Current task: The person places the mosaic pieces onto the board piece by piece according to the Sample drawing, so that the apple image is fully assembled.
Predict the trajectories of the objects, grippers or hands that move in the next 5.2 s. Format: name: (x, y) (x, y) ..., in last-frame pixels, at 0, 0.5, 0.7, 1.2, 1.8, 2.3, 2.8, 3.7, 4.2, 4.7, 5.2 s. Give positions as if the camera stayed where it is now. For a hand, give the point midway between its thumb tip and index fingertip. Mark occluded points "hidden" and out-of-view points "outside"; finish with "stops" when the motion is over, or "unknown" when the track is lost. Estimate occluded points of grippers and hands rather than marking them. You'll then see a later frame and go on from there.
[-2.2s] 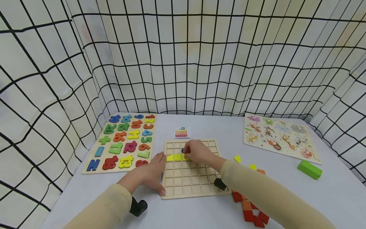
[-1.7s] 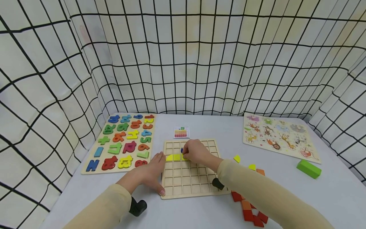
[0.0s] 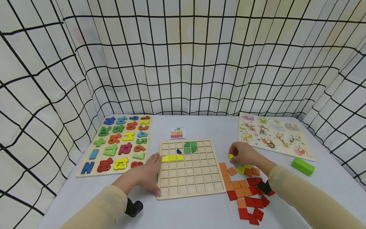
yellow mosaic piece: (231, 156) (207, 149) (193, 153) (188, 158) stops
yellow mosaic piece: (241, 169) (241, 169) (241, 169) (241, 169) (241, 169) (241, 169) (240, 169) (227, 159) (199, 155) (196, 156) (195, 156)
right hand: (223, 158) (200, 147) (187, 151) (180, 155) (180, 156) (205, 150) (231, 168) (219, 159) (193, 153) (189, 154) (190, 154)

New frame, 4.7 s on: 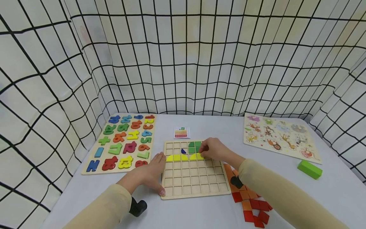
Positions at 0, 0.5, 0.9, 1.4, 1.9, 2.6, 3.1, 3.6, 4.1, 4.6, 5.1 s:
yellow mosaic piece: (252, 168) (252, 168) (252, 168) (252, 167) (249, 165) (228, 154) (209, 155) stops
right hand: (193, 154) (194, 154) (216, 152) (244, 166) (240, 165) (220, 153) (202, 153) (200, 155) (205, 151) (226, 164) (208, 159)

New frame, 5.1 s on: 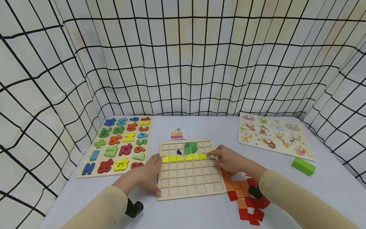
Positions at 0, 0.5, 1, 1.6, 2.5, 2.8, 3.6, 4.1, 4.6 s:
orange square tile: (232, 172) (232, 172) (232, 171) (229, 169) (205, 163) stops
orange square tile: (223, 166) (223, 166) (223, 166) (223, 166) hidden hidden (223, 166) (223, 166) (213, 164)
right hand: (203, 159) (203, 158) (223, 170) (222, 166) (198, 160) (198, 160) (216, 164) (216, 164) (207, 162)

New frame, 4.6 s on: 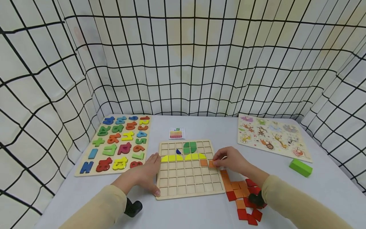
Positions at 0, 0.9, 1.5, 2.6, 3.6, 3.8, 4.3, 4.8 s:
orange square tile: (212, 164) (205, 170) stops
orange square tile: hidden hidden (248, 172) (222, 160) (196, 164) stops
right hand: (206, 162) (199, 167) (233, 167) (214, 160) (188, 162) (189, 161) (213, 165) (217, 173)

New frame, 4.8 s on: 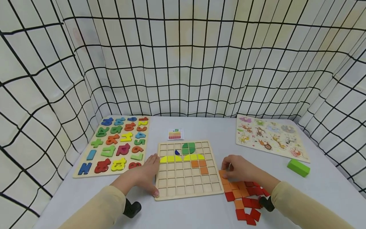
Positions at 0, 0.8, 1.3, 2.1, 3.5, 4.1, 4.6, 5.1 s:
orange square tile: (223, 174) (201, 169) (196, 172) stops
orange square tile: (252, 172) (252, 172) (252, 172) (252, 172) (244, 166) (197, 160) (187, 165) (187, 165)
right hand: (215, 173) (195, 167) (189, 169) (190, 168) (235, 166) (191, 159) (179, 163) (179, 164)

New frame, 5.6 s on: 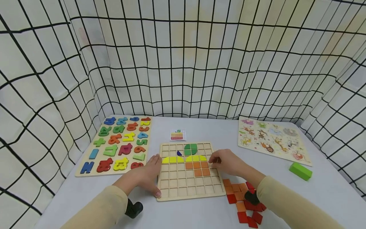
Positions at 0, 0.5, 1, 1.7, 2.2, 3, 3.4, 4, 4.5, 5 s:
orange square tile: (226, 183) (227, 183) (227, 181) (192, 173) stops
orange square tile: (243, 187) (243, 187) (243, 187) (243, 187) (243, 187) (243, 187) (243, 187) (243, 187) (243, 187) (235, 181)
right hand: (203, 165) (217, 182) (219, 178) (185, 169) (183, 171) (189, 172) (194, 173) (224, 174) (232, 188) (224, 179)

